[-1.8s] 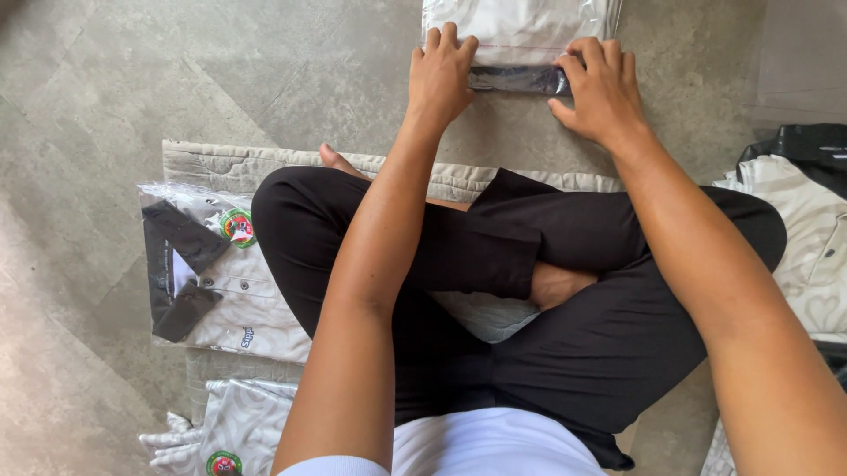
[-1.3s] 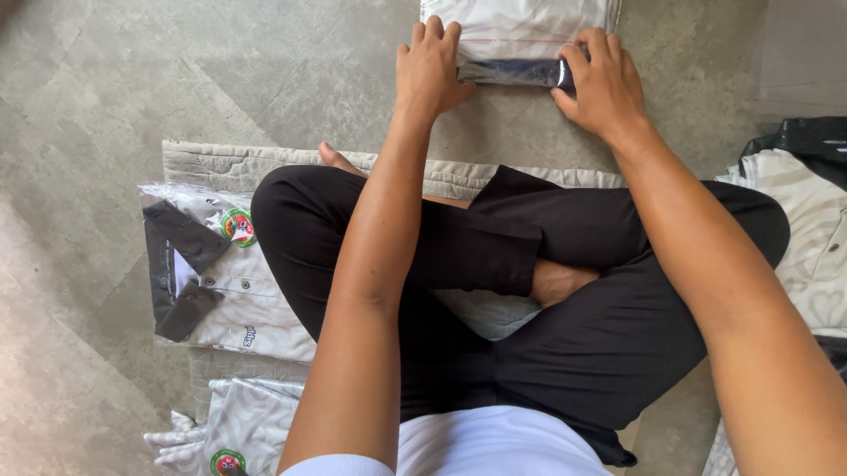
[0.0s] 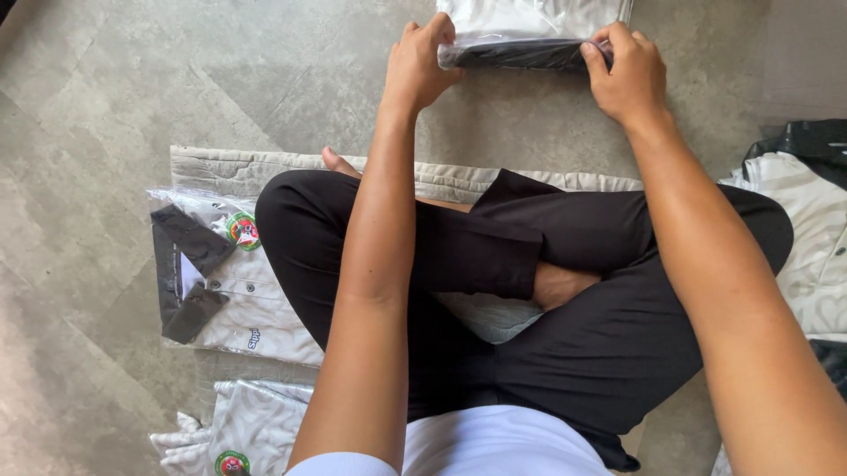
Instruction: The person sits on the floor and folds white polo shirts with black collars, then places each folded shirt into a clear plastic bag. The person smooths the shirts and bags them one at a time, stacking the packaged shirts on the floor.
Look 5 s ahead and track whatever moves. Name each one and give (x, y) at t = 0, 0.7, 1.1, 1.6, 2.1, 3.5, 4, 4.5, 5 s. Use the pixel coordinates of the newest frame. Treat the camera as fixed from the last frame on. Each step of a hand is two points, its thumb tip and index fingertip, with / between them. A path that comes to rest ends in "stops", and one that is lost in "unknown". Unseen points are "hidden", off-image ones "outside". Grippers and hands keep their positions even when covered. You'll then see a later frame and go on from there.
bagged white polo shirt with black collar: (532, 24) (533, 23) (561, 20) (564, 97) (549, 115) (531, 74) stops
left hand: (461, 74)/(448, 44) (459, 30)/(448, 29) (453, 10)/(444, 19) (449, 12)/(420, 57) (455, 10)/(416, 66) (484, 78)/(464, 39) (501, 60)/(471, 21) (529, 43)/outside (525, 42)/outside
right hand: (587, 49)/(596, 47) (604, 70)/(619, 53) (653, 31)/(667, 25) (696, 39)/(693, 55) (685, 27)/(677, 43) (564, 72)/(589, 22) (562, 60)/(583, 14) (549, 38)/outside (538, 40)/outside

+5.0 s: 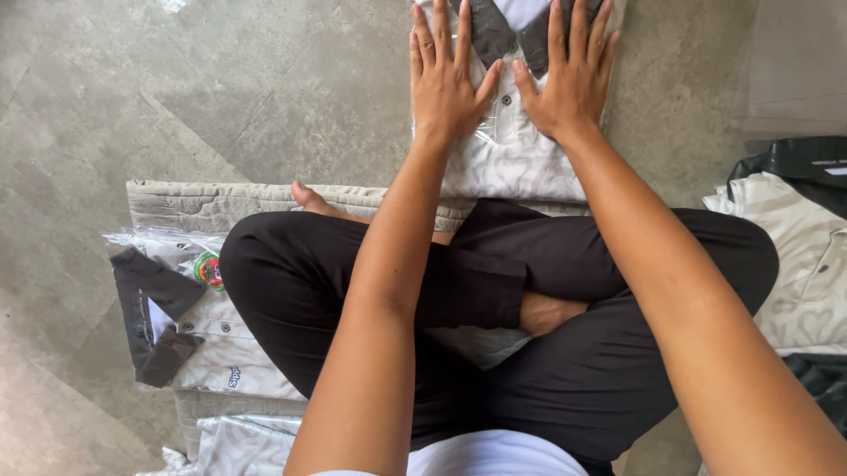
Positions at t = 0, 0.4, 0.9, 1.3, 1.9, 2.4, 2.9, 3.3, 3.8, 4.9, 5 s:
bagged white polo shirt with black collar: (511, 95) (510, 92) (511, 83) (511, 73) (511, 87) (507, 98) (503, 102) (503, 104) (503, 102) (506, 78) (509, 80)
left hand: (502, 60)/(464, 4) (501, 56)/(464, 0) (503, 14)/outside (502, 18)/outside (506, 30)/outside unknown
right hand: (515, 58)/(558, 0) (516, 56)/outside (531, 18)/outside (528, 17)/outside (527, 32)/outside (525, 42)/outside (522, 47)/outside (522, 48)/outside (523, 45)/outside (588, 89)/(608, 87) (579, 119)/(598, 123)

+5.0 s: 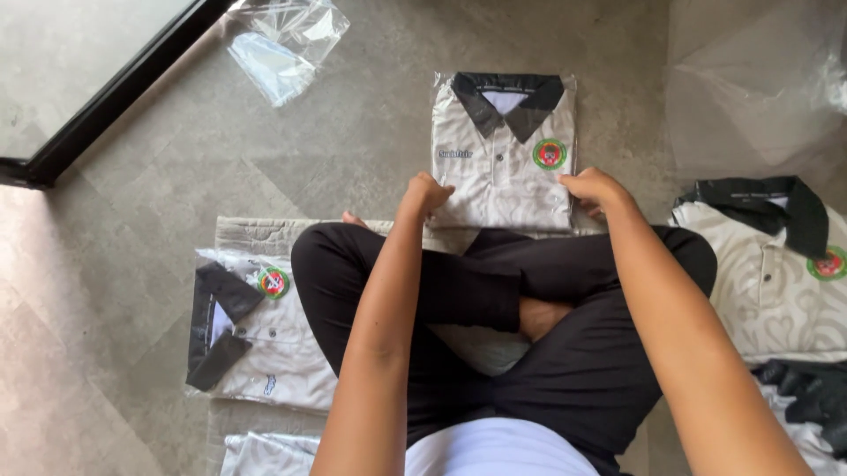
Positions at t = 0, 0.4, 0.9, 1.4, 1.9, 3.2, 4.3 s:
bagged white polo shirt with black collar: (503, 153) (501, 168) (498, 176) (498, 179) (500, 175) (501, 179) (505, 173)
left hand: (451, 188)/(429, 188) (440, 211)/(435, 219) (447, 147)/(420, 148) (447, 114)/(430, 123) (446, 97)/(426, 109) (460, 135)/(450, 147) (464, 131)/(456, 138)
right hand: (556, 178)/(572, 183) (562, 198)/(572, 192) (565, 143)/(582, 140) (552, 118)/(565, 122) (556, 105)/(570, 102) (543, 132)/(554, 139) (551, 120)/(560, 131)

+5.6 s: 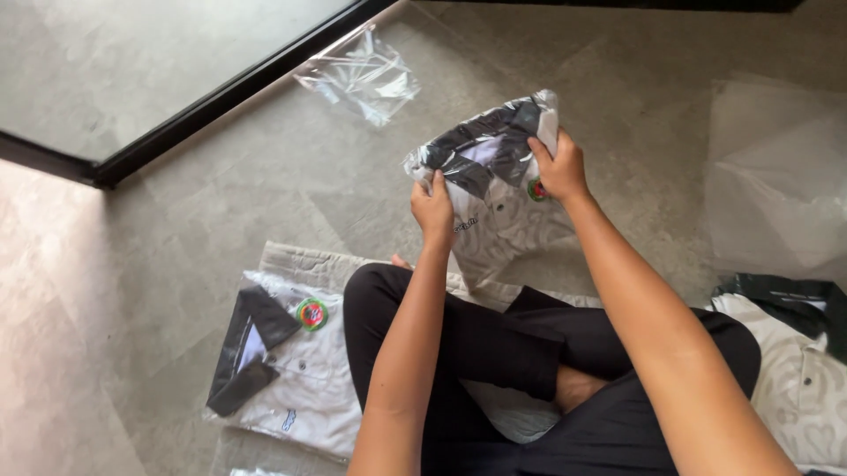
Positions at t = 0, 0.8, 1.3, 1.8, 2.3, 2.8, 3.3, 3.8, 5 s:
bagged white polo shirt with black collar: (500, 198) (326, 251) (326, 314) (321, 309) (322, 309) (315, 320) (332, 331) (329, 333) (342, 325)
left hand: (438, 172)/(435, 176) (242, 316)/(254, 311) (219, 386)/(234, 386) (271, 400)/(256, 395) (326, 392)/(325, 390) (299, 443)/(296, 440) (337, 469)/(323, 442) (242, 376)/(186, 388) (251, 355)/(205, 363)
right hand: (532, 139)/(545, 140) (260, 214)/(265, 205) (227, 299)/(241, 278) (258, 271)/(281, 259) (304, 267)/(317, 254) (310, 299)/(324, 291) (318, 306)/(336, 293) (255, 348)/(221, 328) (264, 341)/(240, 318)

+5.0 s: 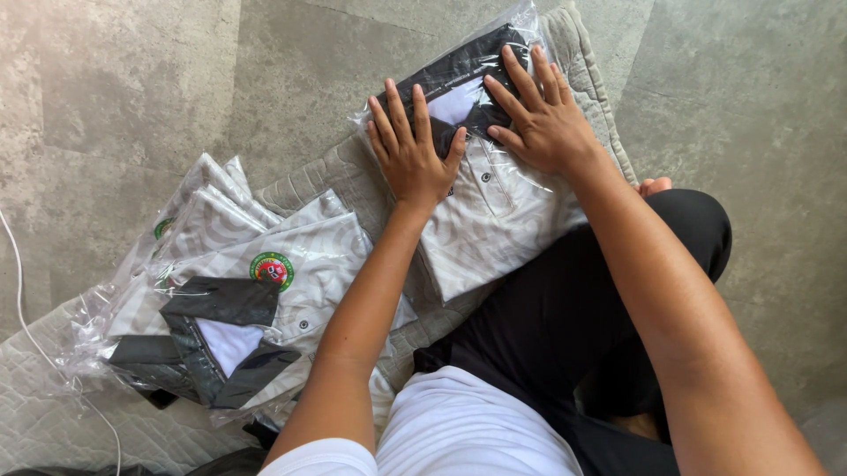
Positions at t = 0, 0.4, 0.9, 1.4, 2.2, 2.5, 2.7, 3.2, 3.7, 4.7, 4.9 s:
left hand: (463, 129)/(416, 86) (462, 132)/(415, 89) (460, 131)/(415, 90) (461, 130)/(417, 90) (522, 221)/(487, 140) (521, 219)/(484, 136) (519, 217)/(481, 135) (532, 207)/(488, 130) (758, 332)/(825, 272) outside outside
right hand: (489, 132)/(486, 76) (492, 133)/(486, 78) (502, 157)/(498, 84) (503, 200)/(495, 111) (510, 187)/(498, 109) (515, 195)/(505, 108) (517, 197)/(504, 111) (525, 181)/(523, 97) (774, 353)/outside outside outside

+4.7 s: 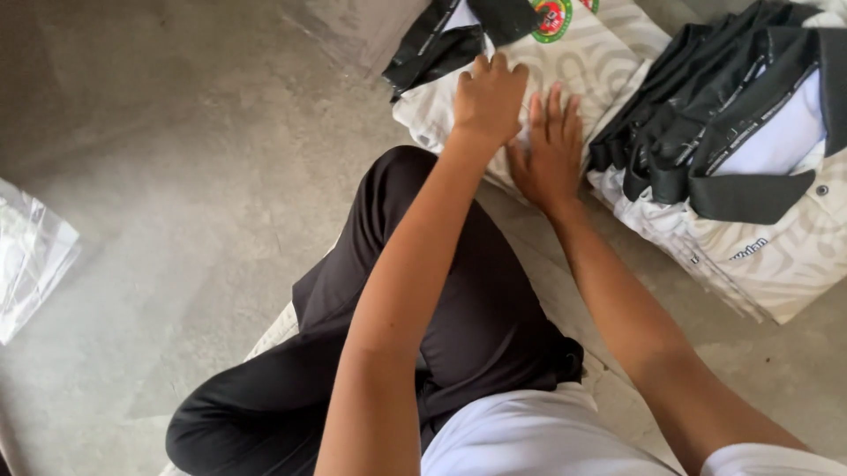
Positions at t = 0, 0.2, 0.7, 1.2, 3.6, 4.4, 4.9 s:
unbagged white polo shirt with black collar: (519, 73) (542, 67) (538, 78) (541, 88) (525, 66) (541, 58) (550, 57)
left hand: (513, 119)/(516, 79) (509, 136)/(520, 101) (498, 145)/(519, 104) (517, 138)/(514, 111) (507, 142)/(502, 126) (536, 121)/(510, 112) (518, 29)/(469, 40)
right hand: (512, 135)/(535, 94) (522, 123)/(551, 80) (526, 198)/(544, 151) (554, 192)/(555, 159) (455, 119)/(457, 50) (485, 42)/(473, 3) (501, 46)/(508, 31)

